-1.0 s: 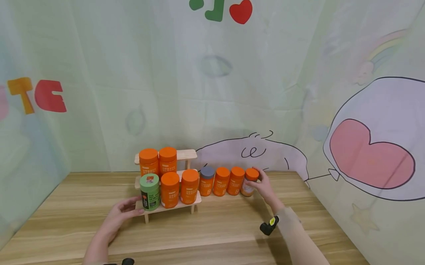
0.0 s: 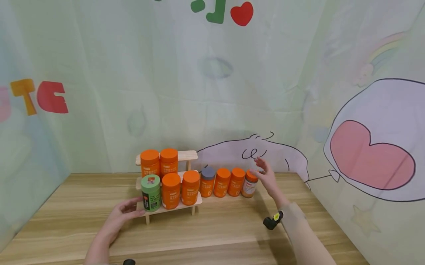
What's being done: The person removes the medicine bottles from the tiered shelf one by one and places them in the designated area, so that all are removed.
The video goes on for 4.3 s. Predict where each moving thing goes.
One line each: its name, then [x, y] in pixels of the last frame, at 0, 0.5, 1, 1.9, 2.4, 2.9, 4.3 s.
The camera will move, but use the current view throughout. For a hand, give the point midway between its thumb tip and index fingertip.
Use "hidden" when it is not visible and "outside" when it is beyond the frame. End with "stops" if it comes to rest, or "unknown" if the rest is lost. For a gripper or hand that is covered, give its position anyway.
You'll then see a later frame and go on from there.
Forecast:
orange medicine bottle: [169, 163] [169, 163] [169, 163] [169, 163] [169, 163] [170, 163] [183, 155]
right hand: [245, 163] [233, 146] [207, 140] [169, 146] [162, 153] [160, 156] [175, 144]

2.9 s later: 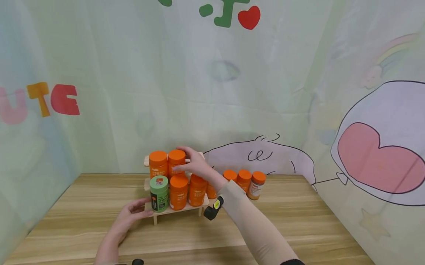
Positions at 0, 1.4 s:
orange medicine bottle: [177, 164] [190, 156]
right hand: [168, 157] [182, 145]

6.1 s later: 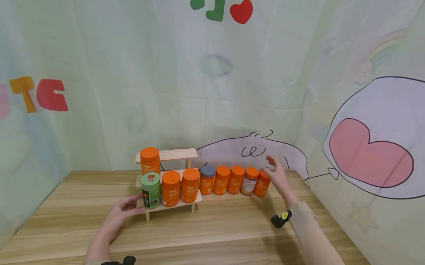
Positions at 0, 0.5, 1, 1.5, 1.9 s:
right hand: [255, 160] [238, 148] [204, 136] [174, 134] [154, 141]

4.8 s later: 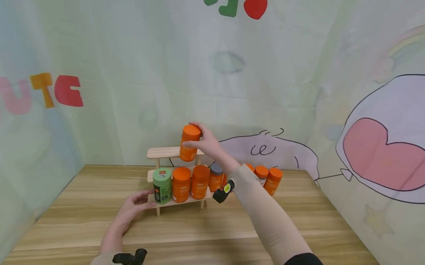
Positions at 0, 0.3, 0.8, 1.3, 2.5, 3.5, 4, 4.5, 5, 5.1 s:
orange medicine bottle: [190, 143] [206, 144] [220, 153] [225, 164] [222, 185] [221, 190] stops
right hand: [180, 132] [195, 133] [209, 143] [216, 154] [213, 177] [211, 182] [212, 180] [213, 170] [195, 172] [193, 172]

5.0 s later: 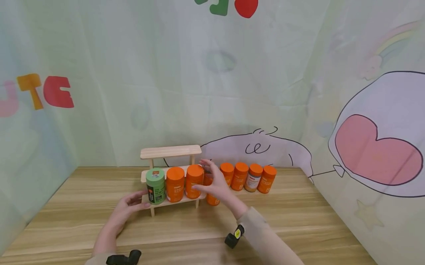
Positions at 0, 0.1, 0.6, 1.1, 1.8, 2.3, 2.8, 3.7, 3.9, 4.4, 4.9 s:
orange medicine bottle: [194, 182] [194, 182] [194, 181] [194, 181] [201, 173] [225, 161] [238, 171] [232, 186] stops
right hand: [190, 171] [188, 171] [184, 173] [185, 173] [192, 164] [217, 152] [229, 161] [223, 178] stops

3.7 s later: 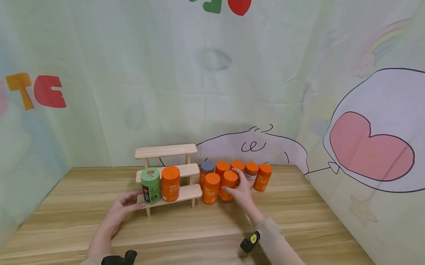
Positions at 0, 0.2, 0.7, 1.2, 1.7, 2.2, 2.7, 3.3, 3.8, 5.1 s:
right hand: [219, 177] [218, 178] [217, 178] [217, 178] [219, 171] [212, 160] [191, 157] [169, 169] [163, 175] [163, 177]

